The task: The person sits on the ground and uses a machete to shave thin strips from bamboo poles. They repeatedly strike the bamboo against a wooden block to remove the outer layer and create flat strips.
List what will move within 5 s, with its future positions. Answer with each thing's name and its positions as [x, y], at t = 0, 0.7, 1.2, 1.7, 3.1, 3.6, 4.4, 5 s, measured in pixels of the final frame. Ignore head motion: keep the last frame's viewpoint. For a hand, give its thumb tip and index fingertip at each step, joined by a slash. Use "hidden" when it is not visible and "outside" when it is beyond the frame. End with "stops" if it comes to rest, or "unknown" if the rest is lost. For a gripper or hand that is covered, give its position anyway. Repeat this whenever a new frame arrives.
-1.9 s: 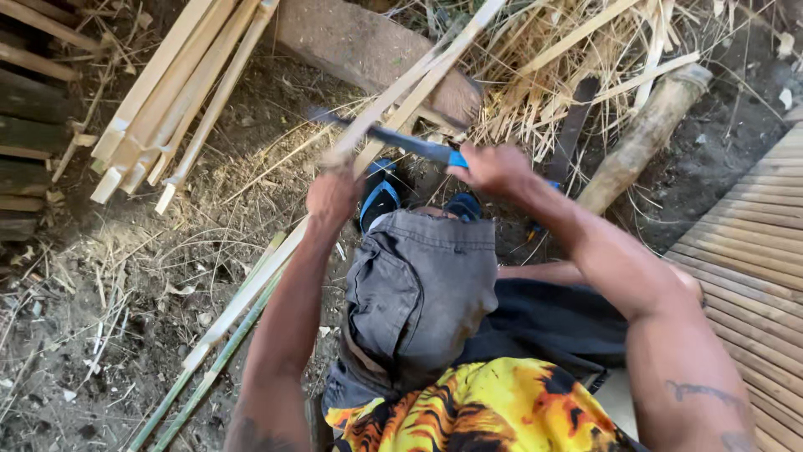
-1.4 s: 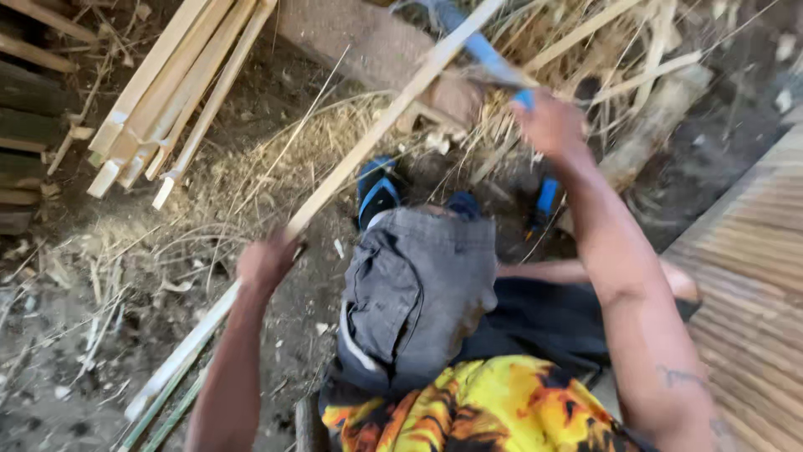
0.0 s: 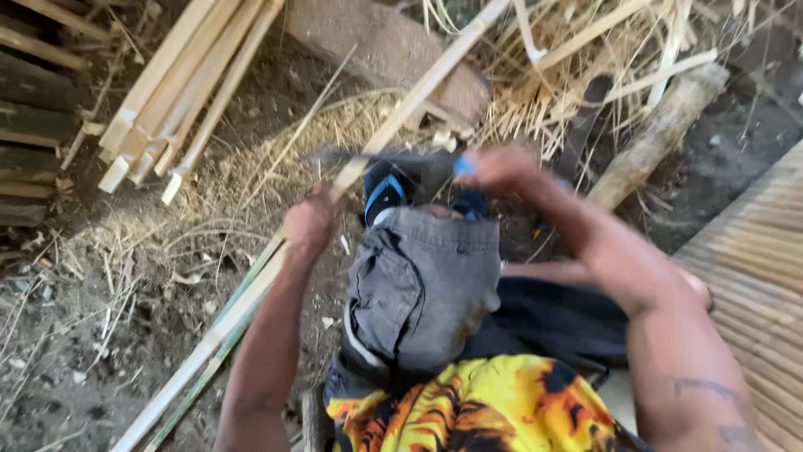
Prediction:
machete with blue handle: [408, 161] [405, 118] [449, 77] [466, 73] [476, 74] [389, 141] [597, 52] [533, 88]
long pale bamboo strip: [314, 213] [321, 206] [334, 202] [328, 209] [323, 232] [326, 234] [314, 265] [336, 243]
left hand: [339, 203]/[320, 192] [381, 154]/[362, 151] [395, 149]/[370, 146] [355, 201]/[333, 194] [357, 218]/[336, 202] [371, 188]/[354, 178] [325, 271]/[306, 256] [351, 163]/[291, 115]
right hand: [468, 169]/[490, 159] [476, 147]/[492, 145] [480, 133]/[497, 139] [490, 118]/[505, 124] [503, 122]/[520, 124] [461, 152]/[478, 129] [593, 98]/[595, 116] [530, 149]/[521, 164]

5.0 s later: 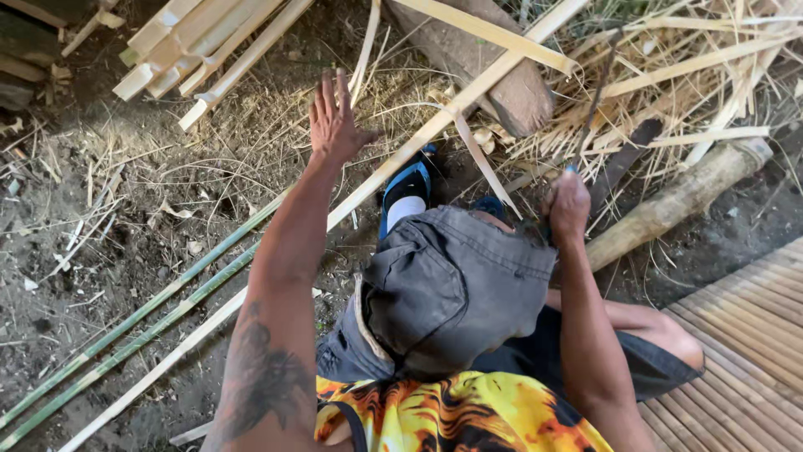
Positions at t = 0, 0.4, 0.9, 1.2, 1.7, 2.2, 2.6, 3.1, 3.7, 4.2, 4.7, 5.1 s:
machete with blue handle: [591, 113] [582, 111] [578, 100] [578, 121] [570, 151] [580, 169] [577, 113] [682, 76] [581, 90] [446, 141] [551, 68] [754, 71]
long pale bamboo strip: [333, 218] [333, 218] [333, 218] [333, 218] [333, 218] [333, 218] [375, 168] [331, 209] [336, 201] [376, 175] [354, 177] [331, 183]
bent bamboo shavings: [420, 8] [420, 8] [420, 8] outside hidden hidden hidden hidden hidden hidden hidden hidden
left hand: [383, 138]/[335, 71] [381, 130]/[352, 62] [385, 164]/[386, 111] [352, 150]/[352, 138] outside outside/[772, 111] [411, 157]/[405, 144] [396, 175]/[376, 163] [363, 187]/[363, 179] [420, 145]/[413, 140] [387, 162]/[379, 158] [338, 185]/[336, 185]
right hand: [570, 173]/[555, 185] [565, 178]/[549, 194] [560, 181]/[543, 194] [556, 196]/[540, 208] [545, 212]/[528, 223] [556, 207]/[543, 218] [554, 192]/[562, 190] [659, 120]/[665, 134] [583, 153]/[594, 159] [507, 174]/[528, 173] [560, 135]/[577, 142] [710, 108]/[703, 123]

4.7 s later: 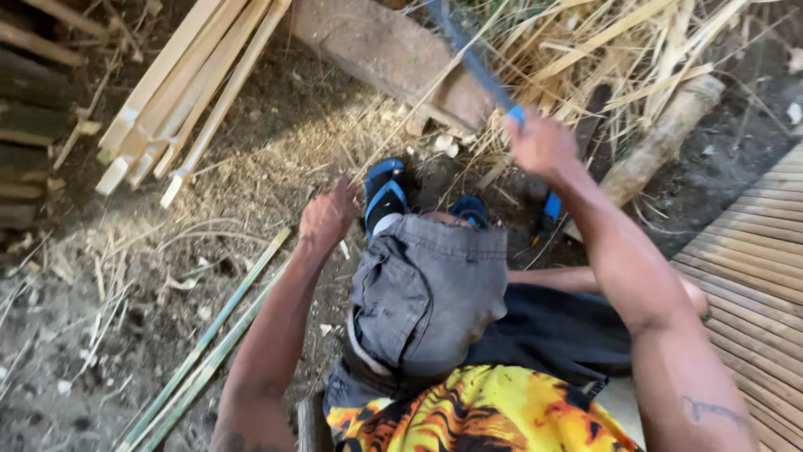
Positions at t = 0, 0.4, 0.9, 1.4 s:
machete with blue handle: [477, 69] [663, 25] [469, 70] [656, 39]
long pale bamboo strip: [329, 211] [311, 222] [330, 212] [321, 227]
left hand: [348, 192]/[342, 190] [307, 225]/[308, 225] [347, 198]/[348, 192] [314, 236]/[311, 232]
right hand: [502, 128]/[521, 130] [633, 69]/[635, 84] [492, 145]/[511, 142] [637, 80]/[635, 100]

